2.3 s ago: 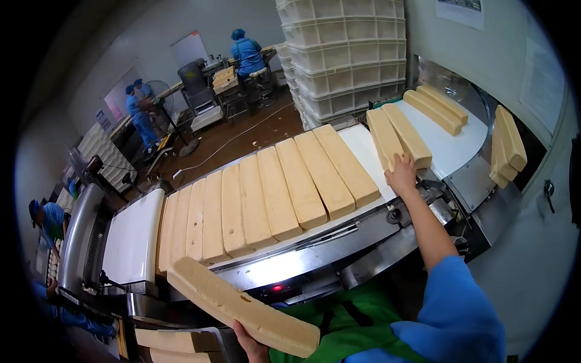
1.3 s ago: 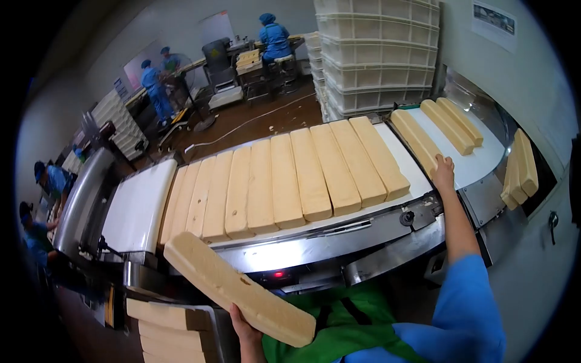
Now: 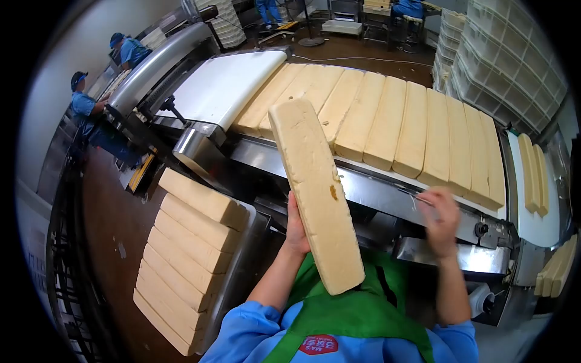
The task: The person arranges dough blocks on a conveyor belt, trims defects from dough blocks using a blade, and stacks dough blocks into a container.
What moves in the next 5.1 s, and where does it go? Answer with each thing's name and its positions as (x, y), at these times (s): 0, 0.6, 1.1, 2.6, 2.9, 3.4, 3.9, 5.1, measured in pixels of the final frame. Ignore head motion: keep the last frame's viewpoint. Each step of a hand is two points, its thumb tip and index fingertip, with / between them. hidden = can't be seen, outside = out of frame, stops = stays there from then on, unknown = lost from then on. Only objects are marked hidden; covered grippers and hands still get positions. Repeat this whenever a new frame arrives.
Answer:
long pale dough block: (316, 195) (329, 199) (326, 197) (328, 195) (332, 193) (329, 187) (320, 183) (318, 181)
thin metal blade: (409, 191) (409, 191) (409, 191) (355, 213) (353, 196) (351, 210) (351, 221) (348, 230)
left hand: (286, 192)/(329, 184) (301, 205)/(340, 197) (299, 206)/(336, 198) (309, 203)/(337, 199) (315, 205)/(339, 201) (309, 197)/(334, 193) (301, 195)/(331, 189) (299, 188)/(332, 183)
right hand: (423, 204)/(423, 198) (373, 208)/(376, 205) (395, 229)/(395, 219) (371, 225)/(370, 209) (372, 213)/(371, 196) (368, 224)/(367, 207) (368, 235)/(368, 219) (362, 242)/(363, 226)

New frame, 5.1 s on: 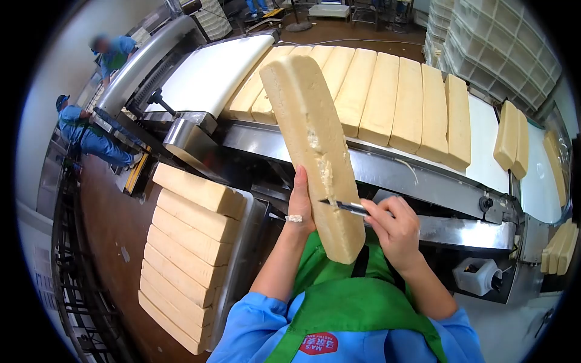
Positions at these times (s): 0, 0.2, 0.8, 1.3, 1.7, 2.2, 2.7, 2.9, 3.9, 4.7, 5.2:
long pale dough block: (314, 158) (312, 157) (309, 153) (307, 149) (308, 148) (310, 149) (305, 146) (307, 148) (356, 128) (462, 86) (446, 78)
thin metal blade: (350, 208) (352, 214) (347, 202) (352, 213) (351, 210) (350, 209) (357, 224) (361, 227) (445, 175) stops
long pale dough block: (506, 134) (506, 134) (506, 134) (506, 134) (506, 134) (506, 134) (506, 134) (506, 134) (506, 134) (506, 134) (505, 98)
right hand: (366, 219)/(365, 202) (370, 224)/(369, 207) (367, 215)/(367, 197) (367, 226)/(367, 208) (367, 223)/(366, 205) (367, 221)/(368, 204) (371, 235)/(370, 219) (375, 236)/(375, 221) (373, 223)/(380, 176) (442, 131)/(444, 121) (468, 130)/(483, 123)

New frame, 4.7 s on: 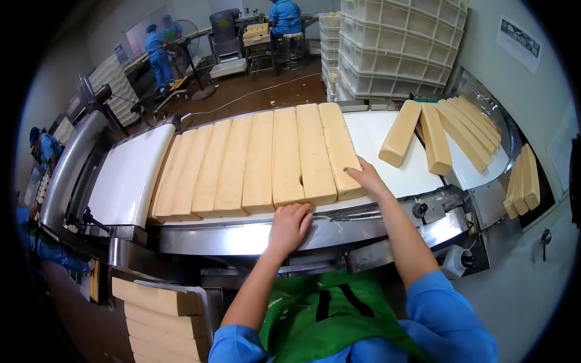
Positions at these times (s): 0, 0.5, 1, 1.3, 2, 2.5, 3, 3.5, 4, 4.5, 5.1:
long pale dough block: (340, 150) (299, 146) stops
long pale dough block: (400, 132) (399, 127) (376, 139) (342, 142) (325, 144) stops
long pale dough block: (435, 138) (435, 138) (435, 138) (435, 138) (411, 140) (360, 145) (357, 144) (352, 141) stops
long pale dough block: (463, 138) (463, 138) (463, 138) (463, 138) (463, 138) (463, 138) (463, 138) (463, 138) (415, 142) (362, 146) (362, 146)
long pale dough block: (470, 130) (470, 130) (470, 130) (470, 130) (470, 130) (470, 130) (470, 130) (470, 130) (470, 130) (427, 139) (387, 140)
left hand: (311, 216)/(310, 207) (311, 214)/(310, 205) (313, 216)/(312, 206) (329, 213)/(329, 204) (323, 210)/(323, 204) (323, 209)/(323, 205) (323, 208)/(321, 205) (318, 203)/(315, 207) stops
right hand: (350, 169)/(351, 156) (378, 151)/(391, 137) (400, 172)/(409, 152) (355, 187)/(354, 165) (431, 165)/(436, 158) (377, 172)/(375, 156) (343, 126)/(341, 117) (356, 162)/(347, 155) (429, 175)/(438, 162) (441, 170)/(448, 162) (391, 166)/(396, 150)

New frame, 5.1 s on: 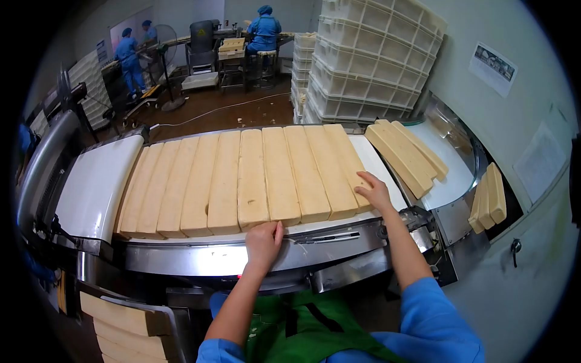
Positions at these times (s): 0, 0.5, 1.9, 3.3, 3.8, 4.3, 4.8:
thin metal blade: (332, 238) (332, 238) (332, 238) (332, 238) (307, 236) (284, 250) (314, 235)
long pale dough block: (351, 165) (348, 167) (322, 171) stops
long pale dough block: (397, 162) (397, 162) (365, 168) (335, 167) stops
long pale dough block: (409, 153) (409, 153) (409, 153) (272, 262) (258, 324) (263, 319) (196, 323)
left hand: (281, 224)/(275, 233) (283, 226)/(278, 232) (282, 225)/(278, 230) (214, 244)/(247, 229) (221, 293)/(268, 282) (226, 293)/(268, 284) (187, 299)/(212, 284)
right hand: (354, 189)/(360, 174) (348, 209)/(360, 182) (373, 202)/(378, 182) (334, 269)/(335, 250) (318, 249)/(315, 233) (305, 257)/(298, 247) (323, 245)/(317, 234)

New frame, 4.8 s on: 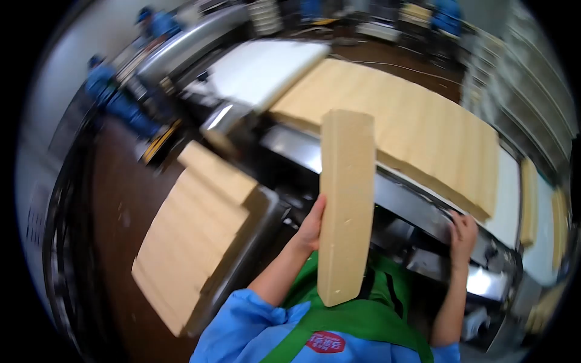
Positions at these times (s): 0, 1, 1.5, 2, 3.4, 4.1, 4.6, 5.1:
long pale dough block: (485, 172) (485, 172) (485, 172) hidden (485, 163) (466, 161) stops
long pale dough block: (346, 207) (204, 199) (203, 197) (201, 197) (210, 197) stops
left hand: (318, 193)/(350, 194) (196, 192)/(185, 186) (199, 194)/(186, 187) (204, 202)/(192, 196) (422, 182)/(420, 181) (422, 175)/(413, 179) (418, 170)/(412, 176) (417, 167)/(410, 174)
right hand: (451, 226)/(453, 213) (455, 218)/(458, 207) (463, 216)/(471, 205) (527, 218)/(537, 216) (461, 202)/(477, 188) (479, 225)/(487, 218) (479, 223)/(483, 217) (478, 221)/(482, 218)

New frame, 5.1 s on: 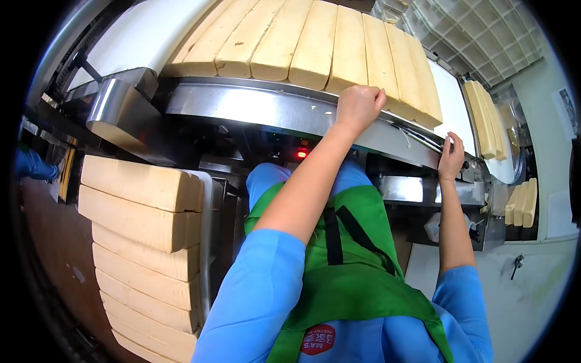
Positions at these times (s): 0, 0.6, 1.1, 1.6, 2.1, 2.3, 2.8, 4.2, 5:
long pale dough block: (479, 120) (479, 120) (479, 120) (471, 112) (455, 85) (453, 76) (478, 73) stops
long pale dough block: (489, 120) (489, 120) (489, 120) (489, 120) (489, 120) (489, 120) (476, 110) (443, 81) (443, 81)
long pale dough block: (497, 123) (497, 123) (497, 123) (497, 123) (497, 123) (497, 123) (497, 123) (471, 112) (369, 107)
left hand: (385, 91)/(375, 100) (385, 92)/(376, 100) (385, 95)/(376, 100) (382, 92)/(373, 101) (386, 99)/(376, 105) (387, 102)/(380, 105) (384, 99)/(376, 104) (418, 121)/(415, 118) (345, 84)/(376, 88)
right hand: (448, 138)/(449, 134) (449, 138)/(448, 135) (461, 139)/(466, 131) (472, 137)/(481, 133) (441, 123)/(451, 106) (429, 110)/(436, 94) (470, 130)/(480, 123) (468, 138)/(481, 129) (431, 160)/(437, 141)

